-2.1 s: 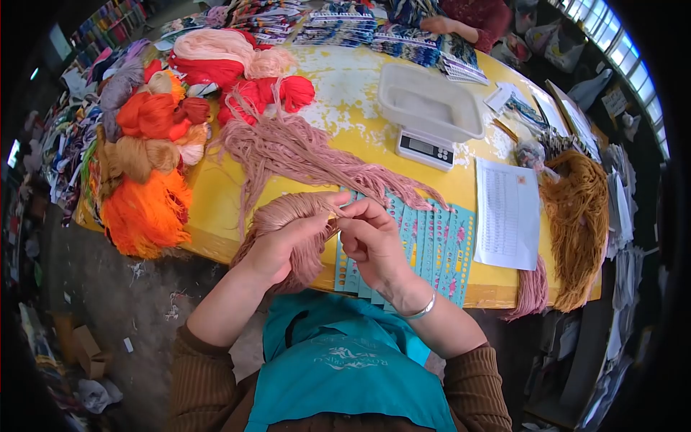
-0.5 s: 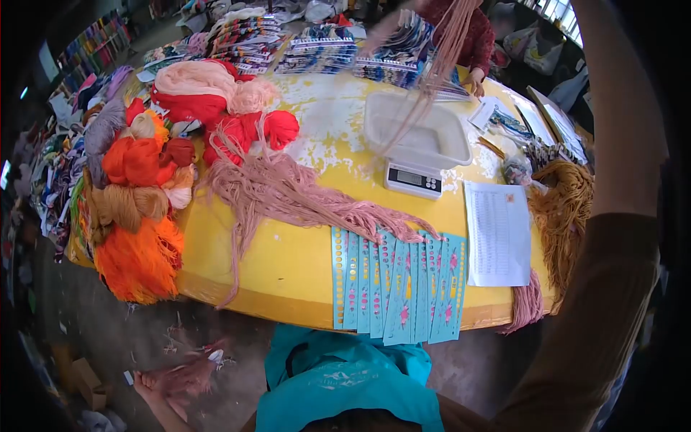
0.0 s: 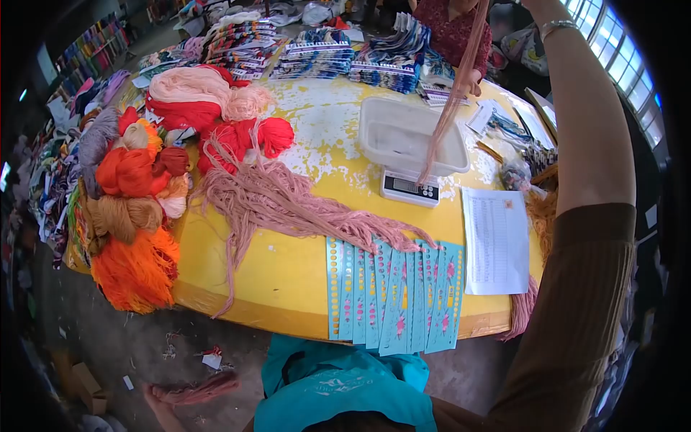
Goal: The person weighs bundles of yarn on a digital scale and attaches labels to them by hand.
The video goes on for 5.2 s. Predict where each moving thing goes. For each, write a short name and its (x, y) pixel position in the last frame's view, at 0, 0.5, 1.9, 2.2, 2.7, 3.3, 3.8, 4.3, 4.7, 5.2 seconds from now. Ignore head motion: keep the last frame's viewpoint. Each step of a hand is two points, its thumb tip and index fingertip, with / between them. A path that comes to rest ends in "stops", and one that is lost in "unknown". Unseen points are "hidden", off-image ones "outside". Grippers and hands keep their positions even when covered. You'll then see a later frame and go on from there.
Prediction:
thick dusty-pink yarn skein: hidden hidden (243, 358) (255, 361) (258, 352) (304, 276) (355, 266) (353, 260) stops
thin pink yarn bundle: hidden hidden (422, 151) (422, 151) (485, 176) (510, 248) (500, 256) stops

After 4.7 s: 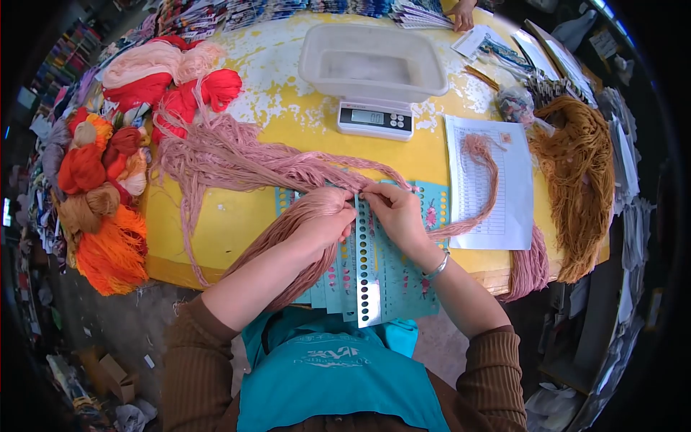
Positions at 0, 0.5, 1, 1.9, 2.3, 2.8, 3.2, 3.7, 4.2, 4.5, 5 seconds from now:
thick dusty-pink yarn skein: (302, 216) (304, 212) (290, 208) (308, 217) (215, 244) (225, 253) (215, 243) (180, 219) (182, 232) (193, 254) (167, 248)
thin pink yarn bundle: (489, 205) (489, 205) (483, 202) (478, 198) (263, 191) (280, 207) (283, 191) (253, 165) hidden hidden hidden
teal punched thread card: (369, 259) (377, 263) (372, 263) (373, 266) (370, 267) (367, 268) (368, 264) (367, 262) (345, 272) hidden hidden
left hand: (356, 210)/(359, 202) (357, 205)/(358, 215) (336, 199)/(336, 210) (364, 208)/(362, 214) (179, 171)/(176, 195) (221, 179)/(227, 186) (200, 162)/(203, 178) (163, 126)/(168, 133) (154, 172)/(192, 149) (177, 213)/(227, 183) (195, 245)/(206, 203)
right hand: (370, 198)/(369, 192) (366, 202)/(368, 197) (361, 207)/(368, 201) (358, 199)/(364, 195) (356, 200)/(367, 195) (358, 209)/(358, 200) (369, 206)/(369, 200) (353, 213)/(357, 196) (313, 214)/(314, 206) (209, 232)/(210, 222) (212, 240)/(210, 234)

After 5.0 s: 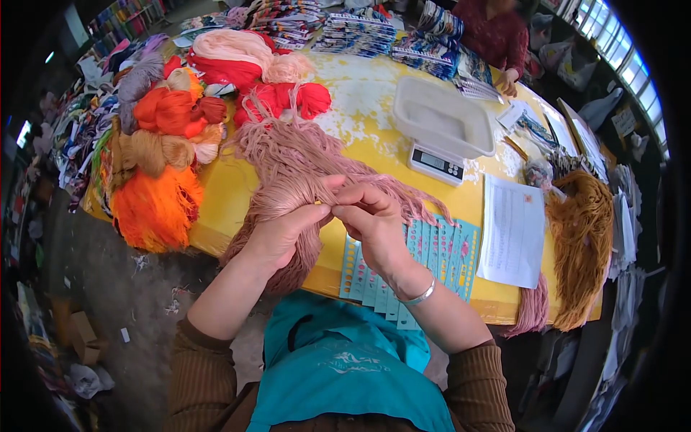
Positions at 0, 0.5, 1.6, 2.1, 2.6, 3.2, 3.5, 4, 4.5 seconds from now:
thick dusty-pink yarn skein: (286, 205) (260, 203) (192, 254) (178, 318) (175, 348) (214, 296) (226, 295) (241, 287) (234, 257)
thin pink yarn bundle: hidden hidden (236, 173) (394, 89) (472, 64) (447, 126) (456, 130) (456, 130) (473, 135)
left hand: (325, 208)/(337, 180) (291, 205)/(305, 174) (124, 223)/(125, 233) unknown
right hand: (337, 210)/(340, 203) (312, 206)/(319, 200) (239, 119)/(236, 130) unknown

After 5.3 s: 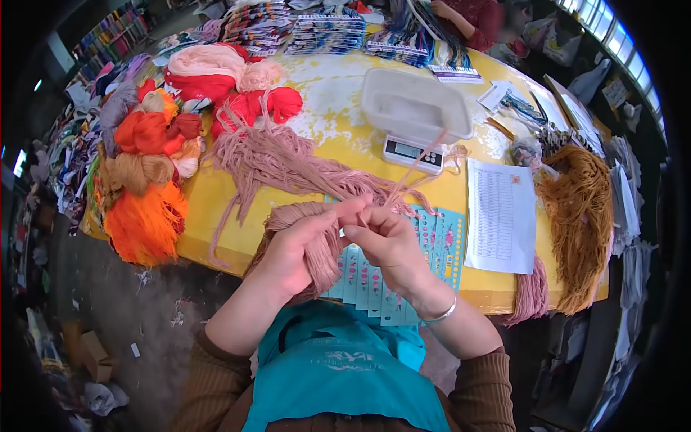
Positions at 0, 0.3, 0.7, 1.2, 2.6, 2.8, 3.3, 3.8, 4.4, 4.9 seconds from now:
thick dusty-pink yarn skein: (313, 238) (310, 238) (306, 235) (295, 231) (214, 257) (176, 261) (276, 228) (358, 228) (355, 223) (363, 225)
thin pink yarn bundle: (416, 167) (411, 170) (408, 170) (410, 170) (499, 195) (567, 194) (533, 234) (499, 243) (492, 245) (491, 246)
teal punched thread card: hidden hidden hidden hidden hidden hidden (401, 268) (401, 268) (401, 268) (419, 267)
left hand: (326, 212)/(360, 202) (331, 221)/(363, 212) (330, 222)/(361, 213) (339, 229)/(360, 214) (163, 192)/(167, 193) (107, 216)/(114, 184) (265, 175)/(289, 154) (411, 226)/(408, 221) (401, 215)/(402, 221) (410, 226)/(409, 224)
right hand: (351, 229)/(346, 225) (350, 233)/(351, 233) (349, 232)/(350, 238) (357, 231)/(358, 232) (581, 184)/(578, 184) (644, 206)/(643, 209) (464, 219)/(464, 218) (414, 231)/(411, 231) (418, 218)/(416, 216) (419, 219)/(416, 218)

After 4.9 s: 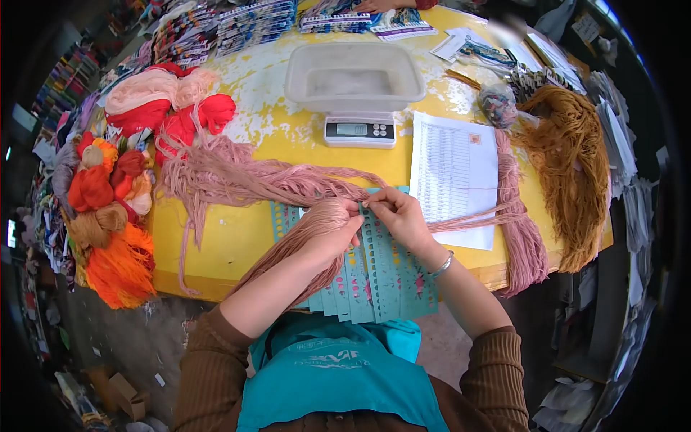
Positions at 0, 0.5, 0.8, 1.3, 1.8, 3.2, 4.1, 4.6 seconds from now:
thick dusty-pink yarn skein: (311, 227) (308, 226) (308, 223) (297, 220) (305, 220) (271, 231) (215, 245) (180, 229)
thin pink yarn bundle: (468, 221) (465, 223) (464, 222) (462, 216) (462, 216) (328, 218) (291, 206) (261, 188)
teal punched thread card: (382, 261) (376, 267) (378, 267) (379, 267) (383, 269) (375, 277) (367, 270) (367, 274)
left hand: (364, 218)/(365, 214) (360, 219)/(366, 212) (359, 215)/(363, 211) (338, 212)/(335, 216) (359, 214)/(362, 228) (302, 216)/(299, 212) (233, 188)/(233, 191) (139, 154)/(142, 150)
right hand: (375, 206)/(371, 205) (372, 212)/(372, 207) (370, 213)/(371, 208) (365, 217)/(370, 209) (359, 213)/(370, 206) (361, 219)/(360, 211) stops

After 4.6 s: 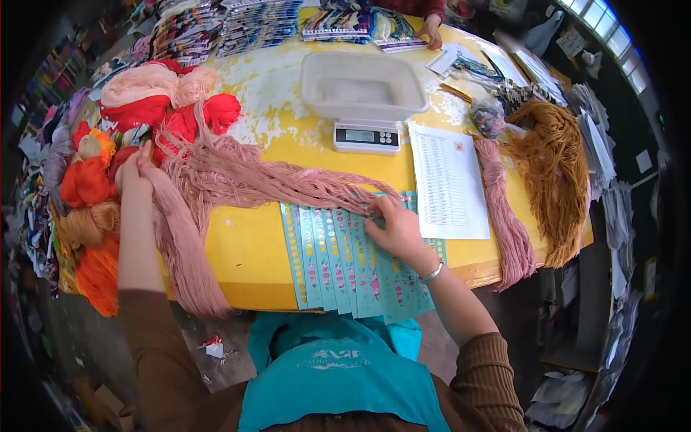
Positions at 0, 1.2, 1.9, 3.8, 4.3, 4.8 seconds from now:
thick dusty-pink yarn skein: (178, 232) (235, 347) (242, 308) (193, 391) (197, 342) (199, 337)
thin pink yarn bundle: hidden hidden hidden (353, 9) (356, 91) (367, 94)
white printed paper sheet: (449, 180) (450, 128) stops
left hand: (137, 149)/(141, 146) (203, 314)/(228, 284) (252, 297)/(279, 267) (158, 387)/(161, 391) (157, 348)/(161, 351) (150, 319)/(160, 299)
right hand: (373, 220)/(378, 208) (483, 157)/(491, 144) (287, 293)/(286, 290) unknown

